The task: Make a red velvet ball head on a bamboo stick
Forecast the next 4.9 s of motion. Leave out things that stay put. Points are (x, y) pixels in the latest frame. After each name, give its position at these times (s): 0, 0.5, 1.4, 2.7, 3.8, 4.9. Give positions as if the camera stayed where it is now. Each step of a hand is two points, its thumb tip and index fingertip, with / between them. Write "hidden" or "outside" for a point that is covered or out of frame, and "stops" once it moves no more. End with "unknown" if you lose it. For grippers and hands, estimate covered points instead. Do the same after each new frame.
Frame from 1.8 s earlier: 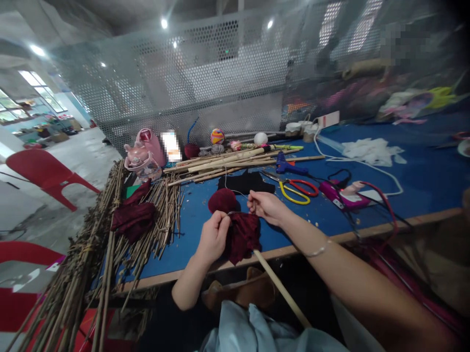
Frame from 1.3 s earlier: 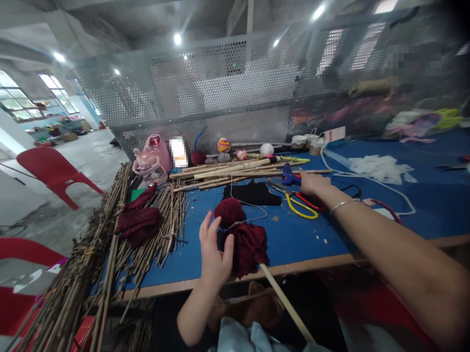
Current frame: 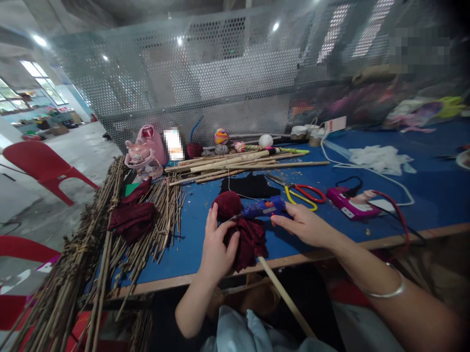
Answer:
red velvet ball on bamboo stick: (243, 233) (243, 233) (244, 233) (273, 195) (264, 194) (247, 207)
blue hot glue gun: (266, 207) (266, 208) (296, 163) hidden (303, 169) (303, 169)
thin grey wire: (232, 218) (232, 218) (232, 218) (265, 192) (270, 188) (249, 215)
right hand: (272, 216)/(272, 221) (271, 218)/(263, 214) (307, 168)/(300, 149) (283, 195)/(298, 164) (288, 202)/(290, 188) (240, 230)/(237, 228)

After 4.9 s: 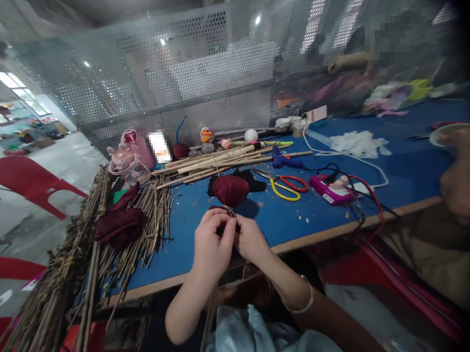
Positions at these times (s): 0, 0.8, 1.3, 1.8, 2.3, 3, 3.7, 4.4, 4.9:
red velvet ball on bamboo stick: (229, 203) (232, 221) (233, 214) (235, 214) (239, 221) (238, 223) (235, 228) (227, 228) (218, 231)
thin grey wire: (230, 210) (230, 210) (235, 215) (235, 213) (237, 218) (235, 214) (234, 215) (230, 223) (222, 225)
left hand: (229, 219)/(231, 223) (211, 205)/(214, 212) (247, 234)/(249, 236) (231, 223)/(224, 208) (234, 238)/(232, 230) (232, 234)/(237, 234) (228, 229)/(237, 234) (220, 235)/(225, 229) (221, 245)/(228, 239)
right hand: (224, 227)/(222, 224) (238, 210)/(253, 223) (239, 212)/(247, 228) (240, 225)/(242, 229) (239, 229)/(246, 238) (246, 214)/(262, 230) (238, 215)/(247, 187) (240, 221)/(237, 217) (232, 225)/(234, 236)

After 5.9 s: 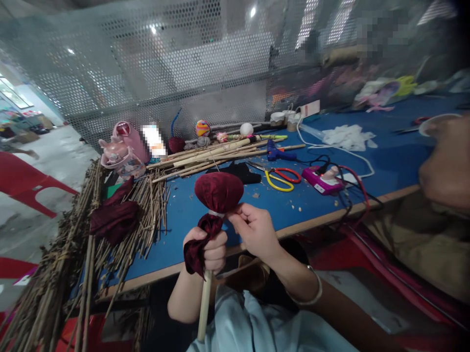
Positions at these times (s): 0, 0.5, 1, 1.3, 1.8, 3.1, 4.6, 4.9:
red velvet ball on bamboo stick: (214, 221) (219, 224) (221, 222) (234, 222) (230, 208) (222, 227) (208, 216) (215, 219)
thin grey wire: (218, 214) (220, 215) (221, 216) (235, 212) (234, 197) (221, 218) (214, 208) (214, 209)
left hand: (207, 233)/(205, 246) (216, 223)/(225, 231) unknown
right hand: (229, 213)/(232, 223) (225, 215)/(229, 224) (226, 216)/(223, 221) (238, 211)/(230, 217) (239, 200)/(236, 207) (232, 215)/(239, 231) (244, 223)/(260, 223) (234, 210)/(230, 207)

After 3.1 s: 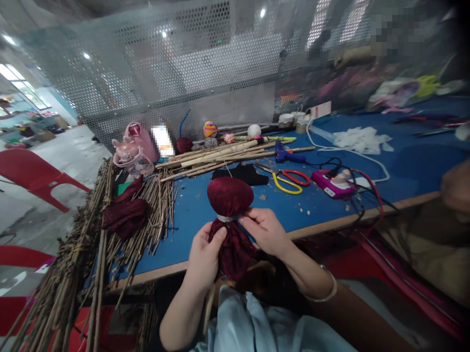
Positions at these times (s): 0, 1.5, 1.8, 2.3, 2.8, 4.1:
red velvet ball on bamboo stick: (229, 227) (215, 215) (222, 219) (231, 218) (230, 223) (228, 225)
thin grey wire: (228, 218) (221, 207) (221, 208) (229, 215) (231, 214) (223, 215)
left hand: (227, 226)/(228, 225) (211, 213)/(212, 211) (218, 221)/(215, 209) (221, 223)/(217, 220) (202, 216)/(206, 217) (222, 226)/(230, 232)
right hand: (239, 216)/(246, 231) (251, 224)/(267, 224) (241, 211)/(237, 207) (225, 230)/(223, 222) (224, 228)/(222, 218) (235, 216)/(240, 224)

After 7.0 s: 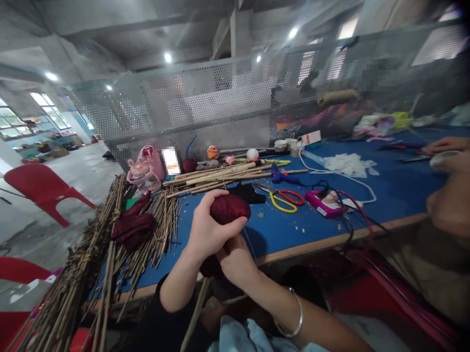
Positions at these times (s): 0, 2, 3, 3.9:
red velvet ball on bamboo stick: (222, 227) hidden (218, 227) (232, 238)
thin grey wire: (247, 238) (232, 223) (228, 220) (230, 229)
right hand: (212, 241)/(210, 225) (248, 226)/(245, 211) (253, 220)/(249, 214) (233, 226)/(225, 222)

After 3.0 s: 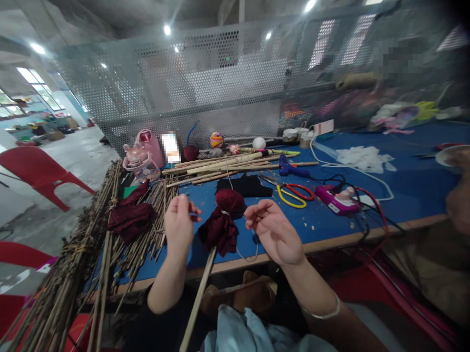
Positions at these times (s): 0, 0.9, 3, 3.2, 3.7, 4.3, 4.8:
red velvet ball on bamboo stick: (222, 223) (238, 236) (246, 233) (244, 228) (229, 226) (226, 234) (224, 176)
thin grey wire: (235, 217) (236, 227) (245, 221) (245, 216) (233, 220) (233, 227) (226, 169)
left hand: (188, 195)/(193, 207) (234, 235)/(241, 233) (237, 228)/(240, 229) (223, 222)/(218, 205) (224, 221)/(228, 229) (230, 226)/(229, 247) (212, 161)/(218, 168)
right hand: (265, 219)/(259, 210) (241, 224)/(231, 218) (248, 223)/(258, 229) (250, 223)/(258, 228) (244, 218)/(262, 234) (237, 226)/(240, 228) (228, 168)/(227, 178)

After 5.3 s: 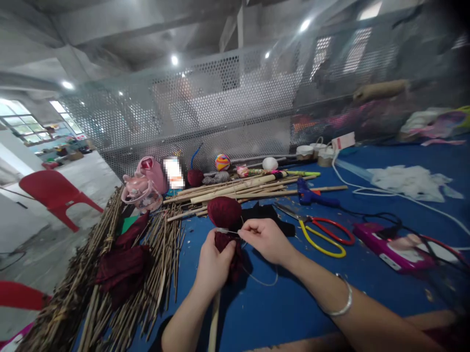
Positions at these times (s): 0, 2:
red velvet ball on bamboo stick: (225, 235) (248, 217)
thin grey wire: (231, 232) (258, 238)
left hand: (235, 237)/(231, 233) (261, 225)/(237, 220)
right hand: (237, 232)/(242, 241) (245, 222)/(256, 224)

